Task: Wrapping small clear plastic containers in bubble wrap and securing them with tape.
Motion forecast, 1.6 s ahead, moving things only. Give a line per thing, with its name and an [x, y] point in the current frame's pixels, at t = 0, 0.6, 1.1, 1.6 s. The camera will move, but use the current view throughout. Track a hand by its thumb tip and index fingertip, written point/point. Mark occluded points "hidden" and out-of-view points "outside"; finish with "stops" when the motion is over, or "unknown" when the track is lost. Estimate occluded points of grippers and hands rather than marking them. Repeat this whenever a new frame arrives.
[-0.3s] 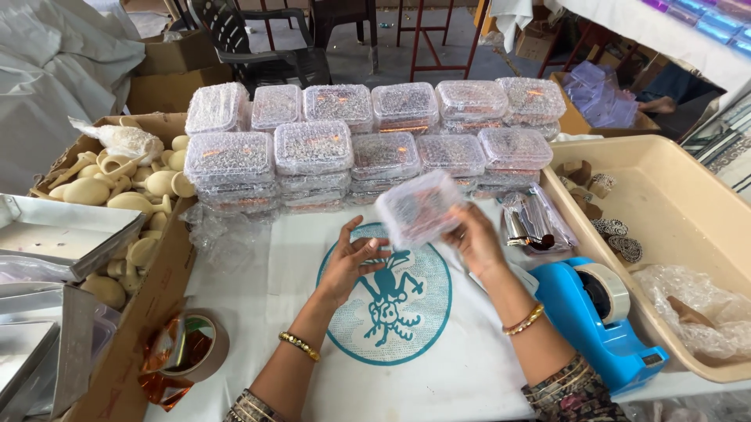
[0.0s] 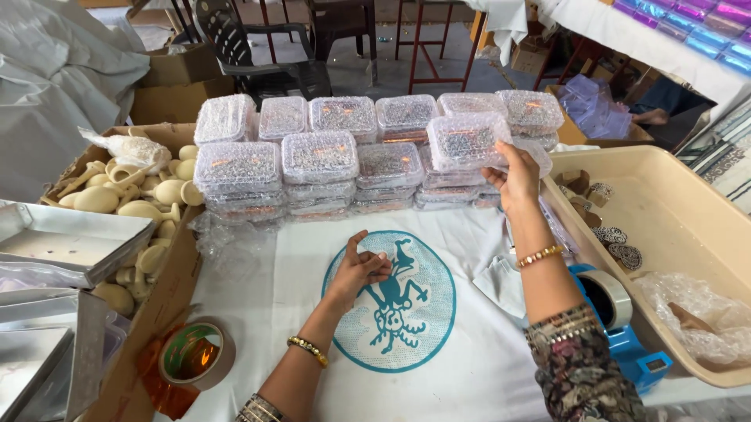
bubble-wrapped clear plastic container: [468, 141] [457, 152] [452, 152] [438, 147]
left hand: [383, 254]/[365, 233] [383, 256]/[366, 237] [382, 257]/[368, 236] [378, 276]/[378, 252]
right hand: [502, 142]/[500, 148] [441, 180]/[451, 137] [443, 176]/[445, 144] [433, 185]/[443, 146]

